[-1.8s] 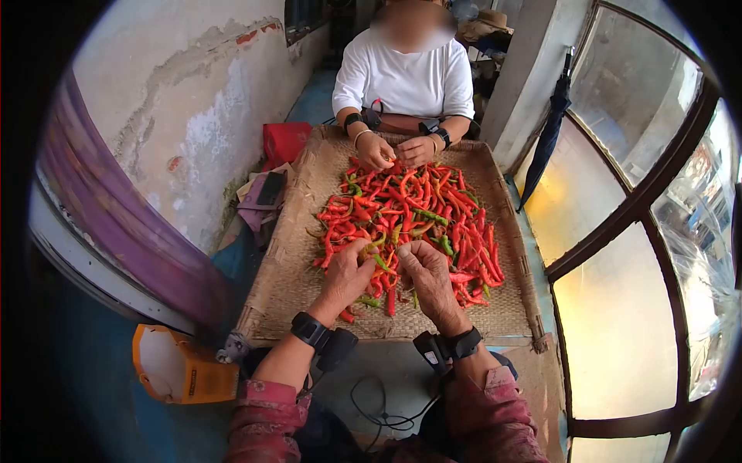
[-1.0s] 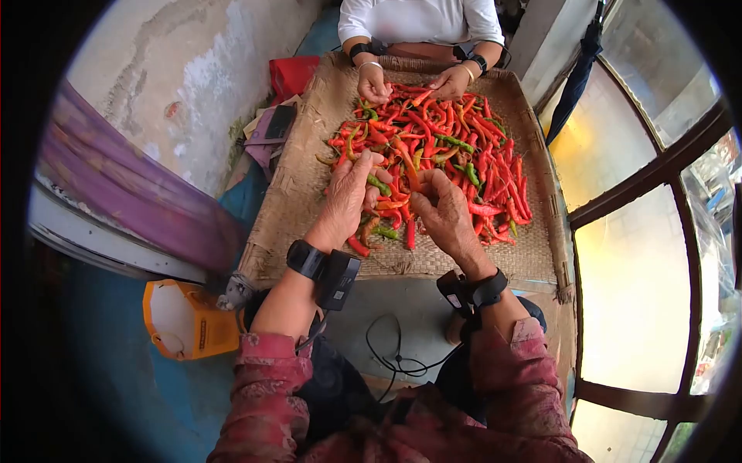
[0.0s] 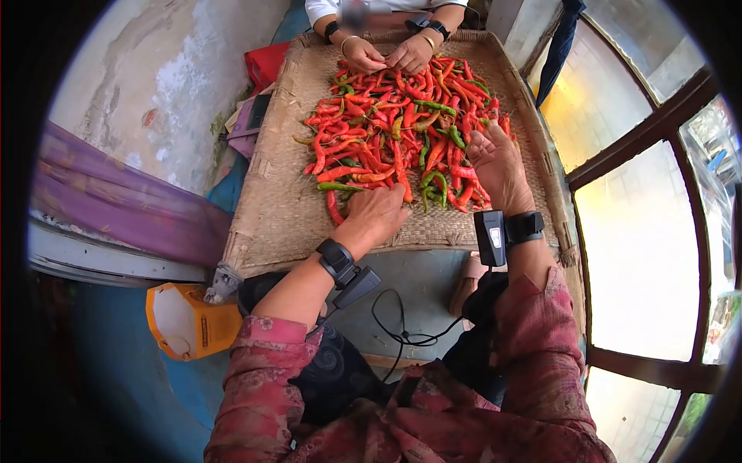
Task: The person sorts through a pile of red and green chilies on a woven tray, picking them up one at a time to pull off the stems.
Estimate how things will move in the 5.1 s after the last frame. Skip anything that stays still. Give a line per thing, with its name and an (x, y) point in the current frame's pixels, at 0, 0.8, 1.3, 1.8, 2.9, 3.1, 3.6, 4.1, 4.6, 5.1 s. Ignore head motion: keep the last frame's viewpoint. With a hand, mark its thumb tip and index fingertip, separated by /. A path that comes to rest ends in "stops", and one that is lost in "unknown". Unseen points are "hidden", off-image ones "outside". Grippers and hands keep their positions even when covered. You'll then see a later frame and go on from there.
slim orange-red chili: hidden hidden hidden hidden hidden hidden (421, 159) (403, 144) hidden hidden
red chili: hidden hidden hidden hidden hidden hidden hidden hidden (400, 163) (413, 175)
left hand: (404, 211)/(394, 200) (337, 153)/(337, 141) (337, 170)/(333, 161) (351, 166)/(348, 158) (382, 157)/(379, 152) (402, 184)/(391, 169) (402, 185)/(402, 154) (383, 161)/(385, 140) (402, 176)/(397, 157) (421, 187)/(420, 176)
right hand: (489, 117)/(480, 125) (383, 191)/(384, 179) (381, 183)/(380, 174) (459, 115)/(459, 120) (433, 168)/(434, 163) (487, 131)/(493, 109) (443, 183)/(439, 174) (397, 167)/(401, 162) (425, 173)/(413, 139) (431, 181)/(428, 163)

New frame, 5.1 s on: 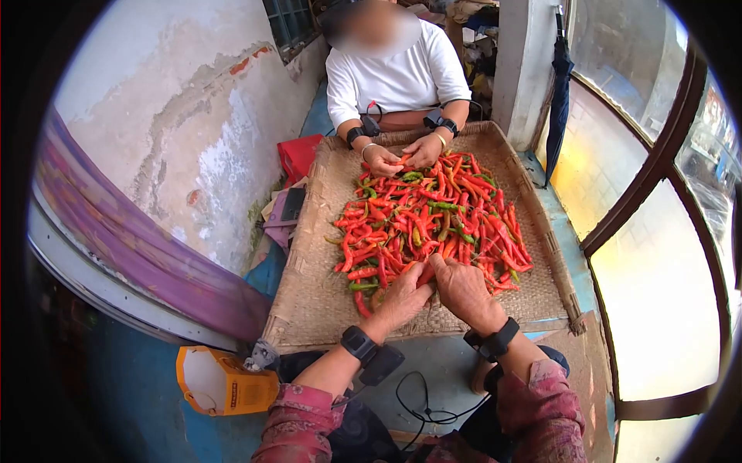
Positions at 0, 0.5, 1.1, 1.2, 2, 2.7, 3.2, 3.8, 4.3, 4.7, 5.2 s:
red chili: (425, 274) (423, 275) (403, 253) (404, 252) hidden hidden hidden hidden hidden hidden hidden
curved green chili: hidden hidden (427, 263) (423, 266) (401, 255) hidden hidden hidden hidden hidden hidden
red chili: hidden hidden (452, 275) (457, 282) (427, 270) hidden hidden hidden hidden hidden hidden
curved orange-red chili: hidden hidden hidden hidden hidden (418, 250) (423, 267) hidden hidden hidden hidden
left hand: (433, 284)/(432, 274) (436, 280)/(434, 265) (405, 257)/(408, 247) (403, 257)/(407, 246) (410, 264)/(405, 246) (400, 252)/(405, 249) (426, 277)/(424, 258) (430, 272)/(431, 265) (415, 269)/(414, 263) (420, 277)/(420, 264) (398, 258)/(394, 242)
right hand: (440, 279)/(437, 264) (438, 273)/(439, 260) (457, 265)/(462, 261) (465, 266)/(467, 261) (447, 273)/(454, 274) (409, 282)/(408, 278) (436, 256)/(434, 268) (455, 266)/(469, 261) (434, 258)/(436, 262) (424, 255)/(425, 266) (441, 258)/(447, 262)

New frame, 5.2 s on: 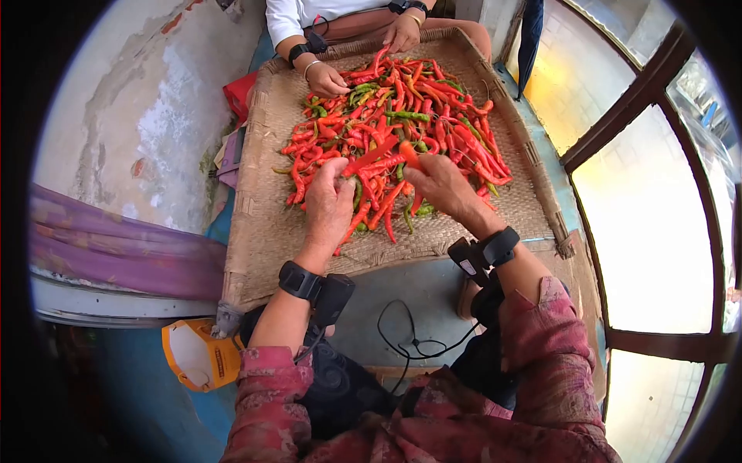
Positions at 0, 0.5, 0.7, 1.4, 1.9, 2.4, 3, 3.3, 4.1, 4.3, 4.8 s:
plump orange-red chili: (409, 155) (390, 181) (341, 160) hidden hidden hidden hidden hidden hidden hidden hidden
red chili: (371, 156) (389, 161) (389, 161) hidden hidden hidden hidden hidden hidden hidden hidden
red chili: hidden hidden hidden (376, 182) (340, 158) hidden hidden hidden hidden hidden hidden
wrinkled green chili: hidden (420, 209) (420, 209) (420, 209) (392, 184) (361, 158) (359, 157) (364, 162) stops
long green chili: hidden hidden hidden hidden hidden (411, 148) (375, 172) (348, 165) (313, 156) (320, 156) (338, 157)
thin green chili: hidden hidden hidden hidden hidden (438, 125) (403, 152) (455, 118) hidden hidden hidden
left hand: (353, 177)/(346, 160) (374, 189)/(368, 184) (339, 170)/(334, 160) (364, 194)/(366, 178) (325, 172)/(320, 156) (373, 185)/(370, 176) (387, 200)/(381, 193) (363, 187)/(357, 180) (326, 165)/(310, 150) (337, 175)/(328, 162) (390, 199)/(382, 202)
right hand: (404, 171)/(413, 176) (420, 184)/(426, 178) (473, 171)/(482, 164) (388, 182)/(395, 179) (428, 207)/(420, 203) (418, 148)/(418, 149) (381, 171)/(384, 178) (436, 119)/(428, 130) (406, 166)/(399, 156) (403, 164)/(404, 157) (390, 175)/(391, 179)

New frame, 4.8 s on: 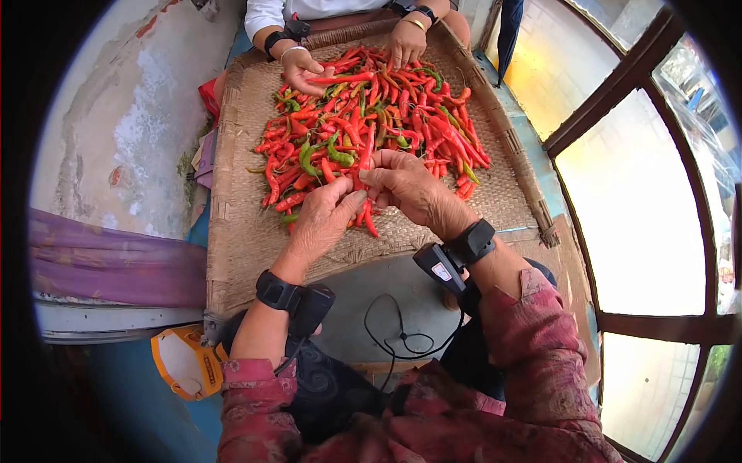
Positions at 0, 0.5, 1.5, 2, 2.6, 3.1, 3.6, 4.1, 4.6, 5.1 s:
red chili: (365, 156) (283, 155) hidden hidden hidden hidden hidden hidden hidden hidden
large red chili: hidden hidden hidden (357, 167) (357, 164) (367, 151) (379, 167) hidden hidden hidden
long red chili: hidden hidden hidden hidden hidden hidden hidden (377, 149) (313, 133) (311, 167)
left hand: (364, 193)/(356, 196) (291, 166)/(279, 148) (340, 198)/(334, 192) (342, 194)/(331, 149) (357, 196)/(353, 167) (334, 180)/(339, 151) (316, 171)/(297, 144) (349, 184)/(343, 169) (320, 161)/(319, 165) (297, 161)/(289, 143)
right hand: (362, 168)/(364, 171) (358, 182)/(374, 176) (372, 184)/(376, 171) (351, 163)/(357, 178) (400, 166)/(414, 161) (361, 203)/(369, 197) (376, 205)/(369, 194) (363, 151)/(372, 174) (380, 169)/(382, 146) (379, 144)/(385, 140)

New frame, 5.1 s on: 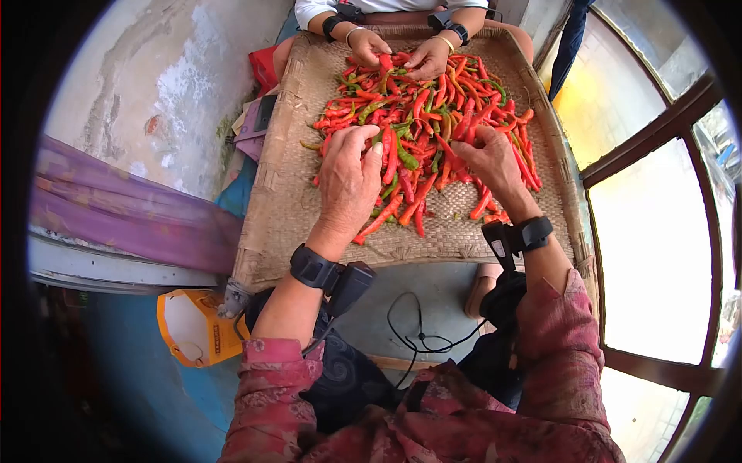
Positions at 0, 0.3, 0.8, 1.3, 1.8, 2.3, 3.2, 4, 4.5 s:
long red chili: (464, 123) (459, 168) (453, 170) (451, 167) (422, 151) hidden hidden hidden hidden
orange-red chili: hidden hidden hidden hidden hidden (455, 189) (492, 151) (447, 172) (379, 163)
left hand: (376, 146)/(369, 126) (439, 180)/(429, 166) (431, 174)/(425, 181) (445, 193)/(432, 181) (407, 164)/(398, 129) (443, 190)/(440, 181) (447, 211)/(440, 202) (440, 215)/(439, 207) (385, 156)/(381, 139)
right hand: (454, 147)/(458, 144) (450, 155)/(446, 160) (444, 156)/(442, 163) (450, 154)/(445, 164) (486, 202)/(486, 190) (452, 180)/(458, 175) (483, 136)/(478, 142) (446, 221)/(451, 209) (446, 188)/(460, 188)

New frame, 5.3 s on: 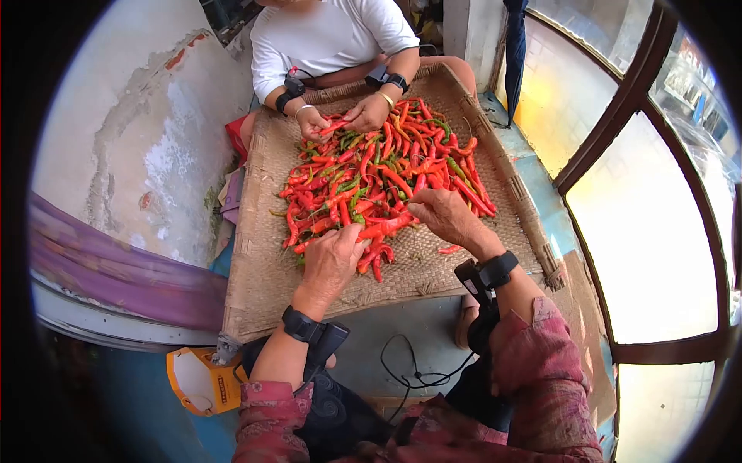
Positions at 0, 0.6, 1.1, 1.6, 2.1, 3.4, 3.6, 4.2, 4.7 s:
long red chili: hidden hidden hidden hidden hidden hidden hidden (412, 181) (368, 193)
left hand: (362, 246)/(358, 228) (350, 227)/(344, 204) (369, 232)/(364, 216) (394, 245)/(386, 247) (391, 248)/(385, 252) (340, 223)/(327, 198) (352, 232)/(347, 218) (379, 236)/(368, 217) (362, 231)/(358, 235)
right hand: (410, 210)/(415, 205) (427, 206)/(422, 197) (440, 167)/(440, 169) (374, 222)/(377, 220) (379, 222)/(386, 226) (430, 213)/(421, 201) (428, 204)/(423, 195) (409, 175)/(402, 197) (406, 220)/(428, 228)

